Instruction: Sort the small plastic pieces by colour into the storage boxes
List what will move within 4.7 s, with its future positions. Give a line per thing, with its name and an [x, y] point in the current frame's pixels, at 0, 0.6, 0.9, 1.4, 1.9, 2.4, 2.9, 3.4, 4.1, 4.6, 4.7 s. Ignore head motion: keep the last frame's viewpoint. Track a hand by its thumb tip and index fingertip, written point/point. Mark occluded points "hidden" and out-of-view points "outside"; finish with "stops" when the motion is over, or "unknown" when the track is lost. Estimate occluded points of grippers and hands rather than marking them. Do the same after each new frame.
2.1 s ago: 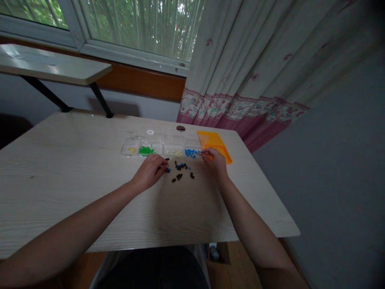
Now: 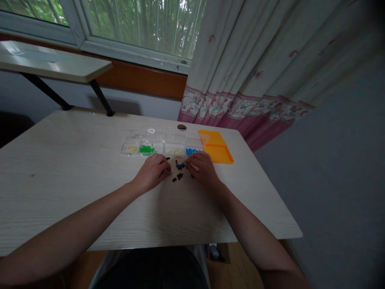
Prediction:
small blue plastic piece: hidden hidden [173, 168] [172, 167] [205, 147] hidden hidden hidden hidden hidden hidden
small blue plastic piece: [181, 165] [181, 165] [181, 165] [181, 165] [181, 165] [181, 165] hidden hidden hidden [172, 166] [184, 159]
left hand: [171, 172]/[170, 171] [170, 167]/[168, 168] [172, 165]/[168, 169] [172, 165]/[169, 170] [170, 165]/[173, 168] [170, 168]/[175, 164] [173, 175]/[180, 166] [172, 172]/[174, 172] [172, 166]/[170, 169] stops
right hand: [186, 163]/[185, 163] [176, 173]/[174, 169] [175, 171]/[174, 167] [176, 171]/[173, 171] [207, 148]/[205, 149] [205, 150]/[203, 151] [186, 166]/[183, 164] [186, 167]/[182, 166] [172, 174]/[174, 171] [177, 169]/[176, 168] [187, 161]/[184, 160]

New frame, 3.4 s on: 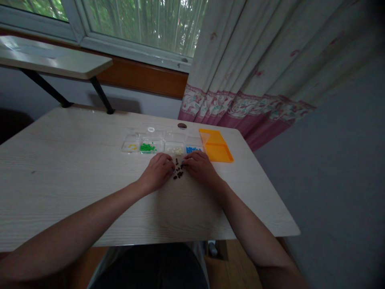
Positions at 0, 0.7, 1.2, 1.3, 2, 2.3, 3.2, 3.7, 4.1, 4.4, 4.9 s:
small blue plastic piece: hidden hidden [173, 164] [185, 158] [197, 152] hidden hidden hidden hidden hidden hidden
small blue plastic piece: hidden hidden hidden [183, 163] [183, 163] [183, 163] [203, 148] hidden hidden hidden hidden
left hand: [172, 171]/[174, 170] [173, 165]/[170, 167] [173, 164]/[170, 168] [172, 163]/[171, 169] [173, 165]/[173, 166] [172, 166]/[174, 166] [172, 166]/[174, 166] [171, 167]/[174, 166] [171, 167]/[174, 166] [171, 167]/[174, 166] [177, 180]/[181, 169]
right hand: [186, 165]/[183, 165] [172, 172]/[174, 170] [178, 167]/[176, 167] [187, 159]/[185, 159] [198, 153]/[196, 153] [185, 166]/[184, 165] [205, 148]/[204, 148] [205, 149]/[202, 148] [185, 163]/[183, 160] [185, 163]/[185, 163] [189, 157]/[189, 157]

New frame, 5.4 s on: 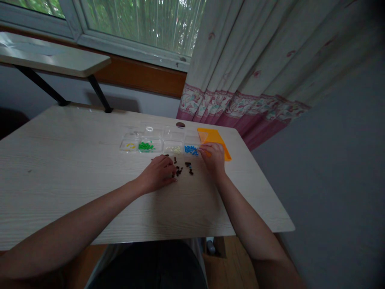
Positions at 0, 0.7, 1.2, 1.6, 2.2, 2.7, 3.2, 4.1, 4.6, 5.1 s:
small blue plastic piece: [190, 168] [190, 168] [190, 168] [190, 167] [198, 151] hidden hidden hidden hidden hidden
small brown plastic piece: hidden hidden hidden hidden hidden hidden hidden [168, 158] [171, 163] [210, 144]
left hand: [176, 179]/[174, 175] [172, 171]/[174, 170] [172, 172]/[171, 171] [172, 171]/[170, 171] [171, 174]/[169, 172] [171, 170]/[169, 171] [167, 161]/[167, 163] [167, 157]/[166, 161] [169, 160]/[168, 167] [168, 175]/[167, 170]
right hand: [200, 149]/[200, 150] [201, 149]/[199, 148] [193, 166]/[190, 166] [192, 167]/[189, 167] [198, 152]/[196, 153] [202, 149]/[200, 149] [193, 165]/[191, 166] [177, 164]/[172, 158] [175, 166]/[170, 164] [212, 145]/[211, 144]

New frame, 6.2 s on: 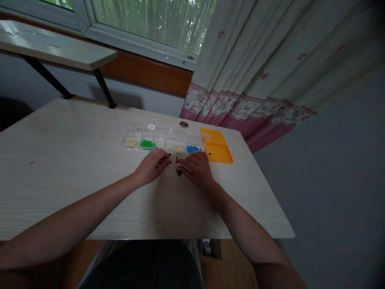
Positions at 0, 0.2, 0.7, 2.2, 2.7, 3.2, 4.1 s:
small brown plastic piece: [170, 163] [174, 162] [175, 164] [212, 148] hidden hidden [213, 150]
small brown plastic piece: hidden hidden hidden hidden hidden [162, 164] [170, 162]
left hand: [170, 159]/[168, 163] [172, 161]/[170, 165] [173, 162]/[171, 166] [156, 156]/[160, 154] [163, 172]/[161, 165] [163, 168]/[160, 166] [168, 163]/[167, 167]
right hand: [180, 166]/[177, 161] [178, 167]/[176, 163] [176, 167]/[175, 165] [214, 147]/[213, 147] [213, 146]/[210, 145] [209, 147]/[206, 147] [170, 166]/[169, 165]

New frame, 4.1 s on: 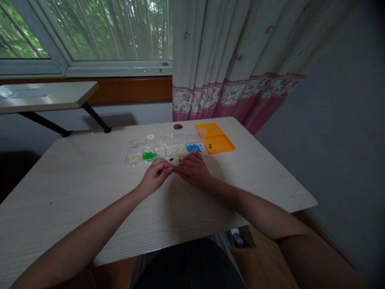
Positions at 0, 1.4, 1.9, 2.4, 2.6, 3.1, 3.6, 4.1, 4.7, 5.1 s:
small brown plastic piece: [173, 168] [213, 146] stops
small brown plastic piece: hidden hidden hidden [170, 167] [172, 167] [173, 167] [197, 146] [212, 142] stops
right hand: [175, 171]/[174, 170] [189, 160]/[187, 160] [186, 165]/[184, 164] [174, 175]/[172, 169] [174, 174]/[174, 170] [176, 169]/[174, 169] [198, 147]/[196, 147] [215, 140]/[214, 142] [204, 143]/[203, 145] [203, 144]/[202, 146]

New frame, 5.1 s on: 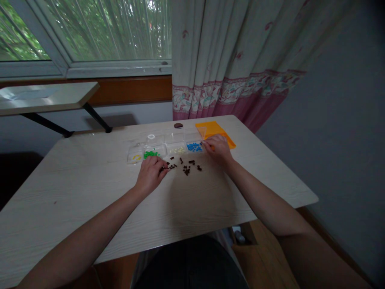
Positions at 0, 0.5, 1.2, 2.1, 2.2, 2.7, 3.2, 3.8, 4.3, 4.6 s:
small brown plastic piece: [167, 167] [172, 165] [183, 158] [208, 143] stops
right hand: [204, 142]/[202, 144] [177, 170]/[174, 167] [185, 160]/[183, 159] [217, 134]/[214, 136] [216, 134]/[213, 136] [211, 137]/[208, 139] [208, 139]/[206, 141] [182, 168]/[179, 168] [176, 176]/[175, 174] [179, 171]/[177, 171]

